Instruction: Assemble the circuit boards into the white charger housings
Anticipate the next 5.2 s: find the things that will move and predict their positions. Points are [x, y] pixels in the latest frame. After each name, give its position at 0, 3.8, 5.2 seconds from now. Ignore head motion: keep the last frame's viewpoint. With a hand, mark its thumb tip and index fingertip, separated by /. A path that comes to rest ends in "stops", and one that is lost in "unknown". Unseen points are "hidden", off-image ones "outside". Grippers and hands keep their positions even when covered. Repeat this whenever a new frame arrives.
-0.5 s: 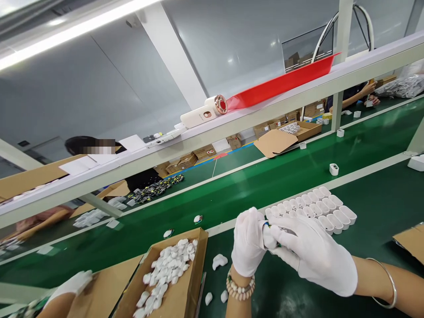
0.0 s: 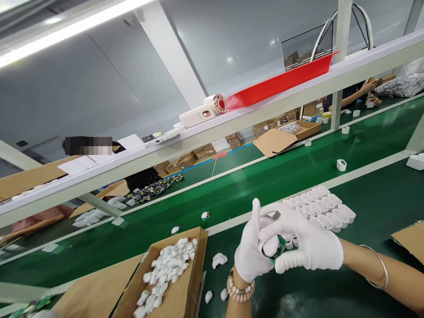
left hand: [286, 251]/[251, 199] [286, 260]/[287, 230] [268, 217]/[268, 211]
right hand: [271, 280]/[267, 254] [276, 259]/[283, 248] unknown

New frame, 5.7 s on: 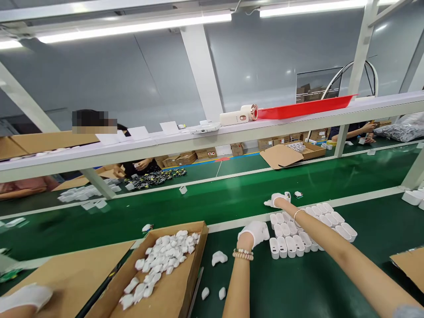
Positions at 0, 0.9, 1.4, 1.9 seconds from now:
white charger housing: hidden [273, 218] [281, 224] [281, 222]
green circuit board with white pad: [275, 204] [292, 209] [297, 218] [295, 221]
right hand: [265, 202]/[269, 201] [296, 217]/[282, 198] [303, 229]/[301, 224] [302, 230]/[301, 233]

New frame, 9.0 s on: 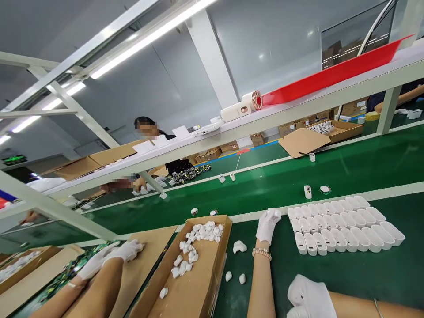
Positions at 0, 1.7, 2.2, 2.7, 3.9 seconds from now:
white charger housing: hidden hidden hidden [273, 210] [285, 237]
green circuit board with white pad: [213, 213] [213, 213] [235, 207] [261, 200] [312, 226]
right hand: outside/[294, 311] [237, 231]/[245, 233] [216, 199]/[219, 196] [271, 207]/[267, 192] [314, 247]/[315, 254]

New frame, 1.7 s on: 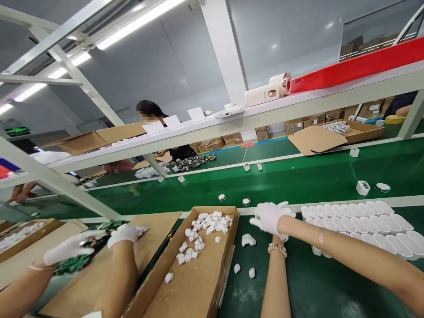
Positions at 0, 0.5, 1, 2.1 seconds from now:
white charger housing: hidden hidden [292, 207] [311, 237]
green circuit board with white pad: [246, 201] [275, 199] [310, 196] [405, 235]
right hand: [252, 225]/[259, 228] [229, 190]/[231, 187] [298, 204]/[289, 187] [373, 257]/[373, 264]

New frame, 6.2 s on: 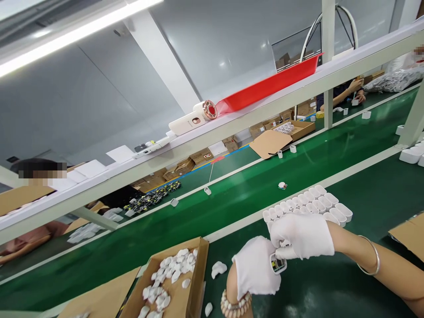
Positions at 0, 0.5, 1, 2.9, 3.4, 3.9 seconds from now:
white charger housing: [278, 263] [274, 260] [261, 228] [270, 222] stops
green circuit board with white pad: [276, 262] [272, 260] [266, 225] hidden hidden hidden
right hand: [278, 257]/[289, 257] [273, 248]/[281, 250] [260, 241]/[256, 220] outside [264, 308]/[274, 316] outside

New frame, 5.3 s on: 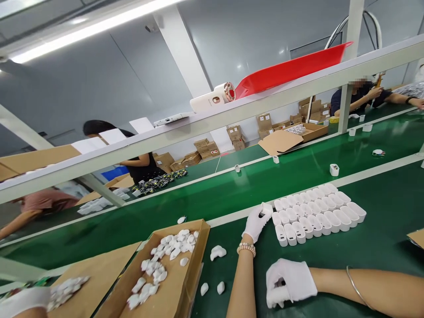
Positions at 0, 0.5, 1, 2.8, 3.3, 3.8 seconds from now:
white charger housing: [266, 210] [258, 211] hidden hidden [253, 196] [263, 217]
green circuit board with white pad: [182, 220] [182, 220] [182, 220] hidden [234, 205] hidden
left hand: [266, 210]/[266, 206] [257, 218]/[259, 214] [265, 212]/[266, 209] unknown

